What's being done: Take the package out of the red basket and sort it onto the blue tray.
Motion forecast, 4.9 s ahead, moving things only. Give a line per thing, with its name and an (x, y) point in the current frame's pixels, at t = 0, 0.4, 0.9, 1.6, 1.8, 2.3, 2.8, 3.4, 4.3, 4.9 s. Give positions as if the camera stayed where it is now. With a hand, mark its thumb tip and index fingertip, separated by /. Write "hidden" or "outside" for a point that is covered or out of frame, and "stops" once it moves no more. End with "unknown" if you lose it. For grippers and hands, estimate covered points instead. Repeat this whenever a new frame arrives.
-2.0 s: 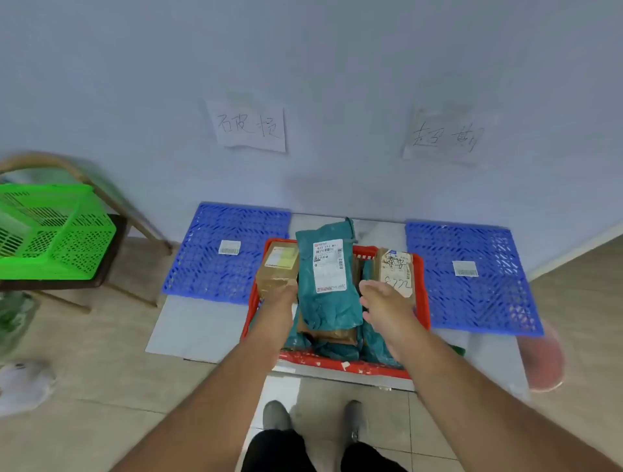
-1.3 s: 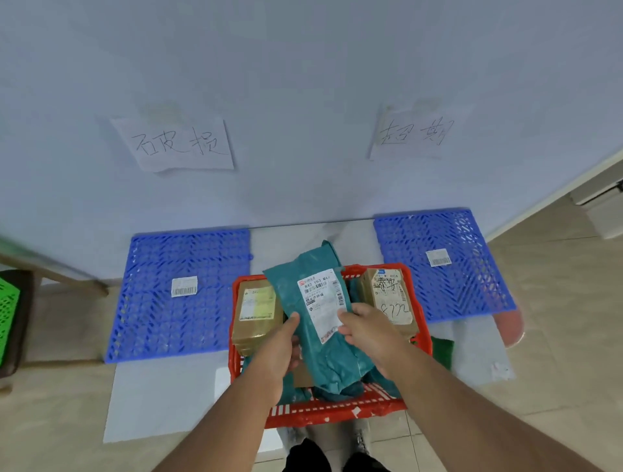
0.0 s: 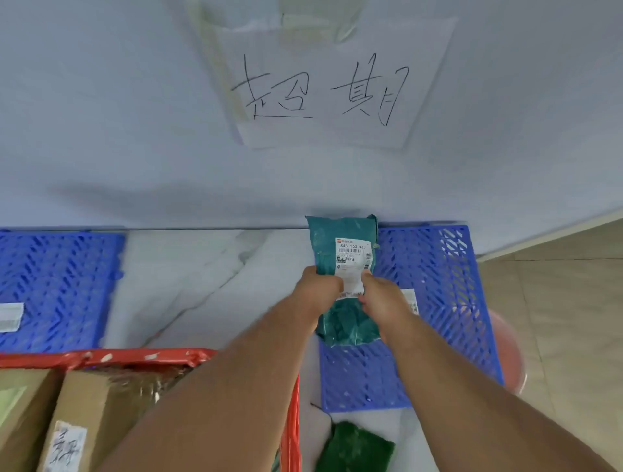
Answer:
teal mailer bag with white label: (346, 277) (345, 275) (352, 266) stops
left hand: (343, 293)/(344, 278) (328, 289)/(307, 273) (151, 373)/(158, 328) outside outside outside outside outside outside outside
right hand: (364, 272)/(350, 285) (376, 285)/(369, 293) (295, 392)/(280, 396) outside outside outside outside outside outside outside

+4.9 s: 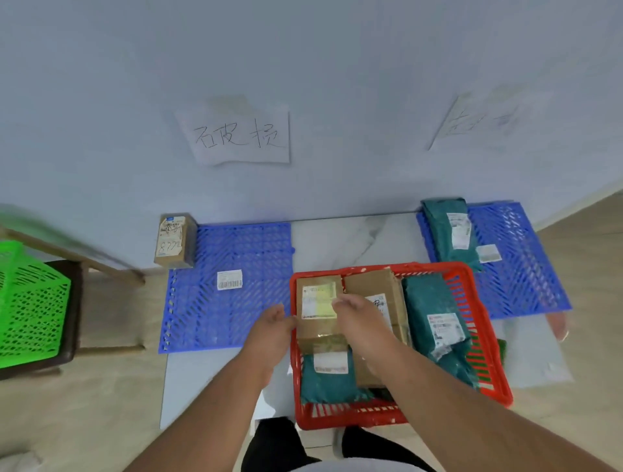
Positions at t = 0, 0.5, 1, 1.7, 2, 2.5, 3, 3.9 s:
cardboard box with yellow label: (320, 310) (325, 310) (320, 272) (229, 252) (212, 243) stops
long cardboard box with scribbled white label: (380, 311) (380, 311) (380, 311) (380, 311) (380, 311) (380, 311) (380, 311) (377, 325)
left hand: (300, 318)/(286, 307) (312, 341)/(323, 330) (294, 315)/(299, 307) (196, 284)/(205, 268) (187, 261)/(193, 250) (191, 260)/(187, 249) (239, 287)/(242, 286) (365, 373)/(362, 361)
right hand: (337, 299)/(335, 293) (363, 346)/(354, 348) (362, 309)/(347, 306) (248, 275)/(250, 284) (221, 264)/(217, 263) (224, 263)/(219, 264) (267, 284)/(269, 288) (414, 369)/(405, 365)

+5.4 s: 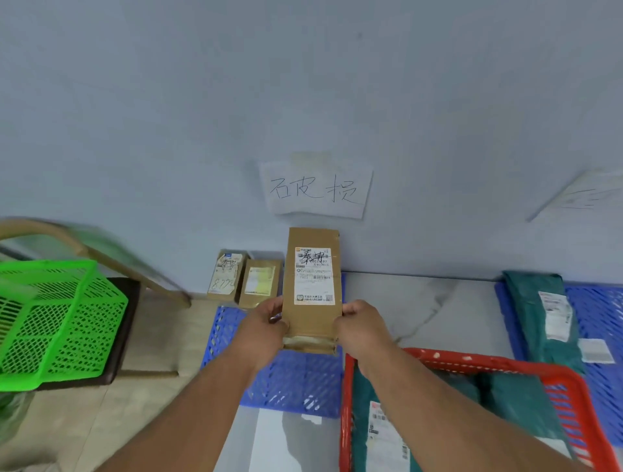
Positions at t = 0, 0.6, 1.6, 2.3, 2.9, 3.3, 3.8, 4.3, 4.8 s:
narrow crumpled teal mailer bag: (526, 414) (526, 414) (526, 414) (529, 461) (580, 455) outside outside (606, 333) (604, 329)
left hand: (282, 324)/(296, 301) (287, 332)/(302, 305) (435, 471)/(413, 440) outside/(523, 455) outside/(604, 447) outside outside outside/(595, 318) outside/(613, 393)
right hand: (340, 323)/(331, 317) (326, 321)/(327, 320) outside (576, 458)/(572, 464) outside/(618, 461) outside outside outside outside

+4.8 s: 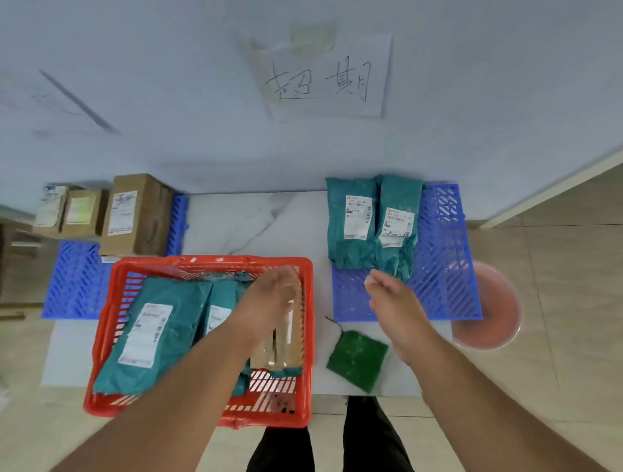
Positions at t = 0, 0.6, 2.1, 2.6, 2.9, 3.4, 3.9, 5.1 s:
wide flat teal mailer bag: (151, 334) (172, 330) (339, 253) (452, 234) (455, 227) (443, 216) stops
left hand: (295, 292)/(296, 273) (98, 362)/(100, 342) (279, 289)/(292, 271) (437, 260)/(443, 239) (453, 246)/(460, 230) (443, 242)/(429, 227) (322, 279)/(315, 259) (180, 385)/(183, 368)
right hand: (365, 282)/(368, 285) (206, 349)/(207, 351) (328, 294)/(318, 302) (479, 253)/(467, 261) (481, 234)/(472, 238) (467, 234)/(455, 235) (407, 262)/(402, 261) (263, 376)/(262, 372)

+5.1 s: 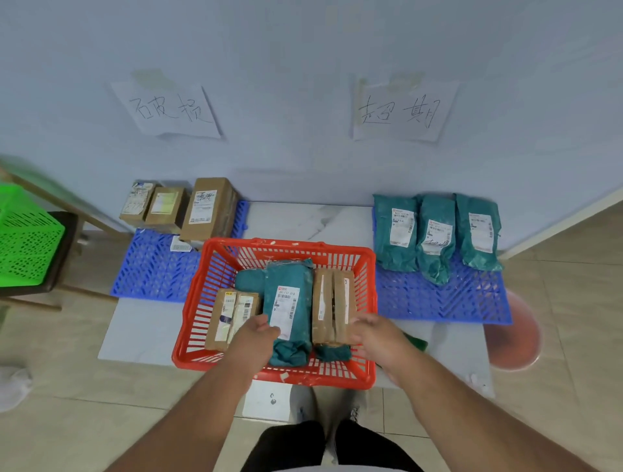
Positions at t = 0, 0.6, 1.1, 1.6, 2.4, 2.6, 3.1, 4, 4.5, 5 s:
cardboard box with split taped seam: (333, 307) (333, 303) (329, 306) (332, 307) (268, 273) (202, 278) (104, 287) (93, 266) (128, 262) (127, 259)
left hand: (278, 329)/(275, 320) (322, 323)/(323, 321) (318, 323)/(317, 323) (319, 333)/(319, 333) (231, 316)/(243, 295) (150, 329)/(164, 301) (38, 348)/(44, 318) (45, 291)/(59, 275) (94, 280)/(104, 268) (87, 282)/(94, 267)

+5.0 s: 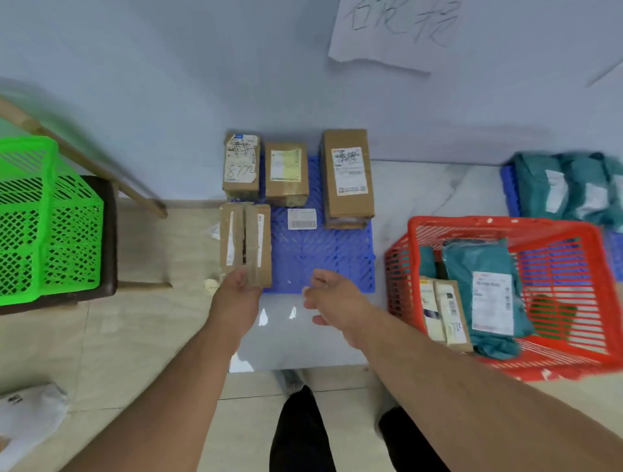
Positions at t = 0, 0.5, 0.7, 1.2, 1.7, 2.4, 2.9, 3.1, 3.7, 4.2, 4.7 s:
thick teal mailer bag with white label: (489, 297) (489, 297) (489, 297) (488, 298) (480, 298) (600, 295) outside outside (577, 235) (570, 241) (570, 241)
left hand: (256, 290)/(257, 268) (451, 311)/(457, 296) (498, 325)/(500, 313) (514, 323)/(503, 310) (501, 317)/(486, 302) outside outside outside (600, 249)/(594, 239) outside (520, 349)/(526, 339)
right hand: (307, 291)/(312, 280) (508, 319)/(493, 305) (550, 328)/(533, 314) (519, 310)/(511, 305) (514, 314)/(509, 300) outside outside outside (606, 247)/(590, 233) outside (604, 337)/(591, 326)

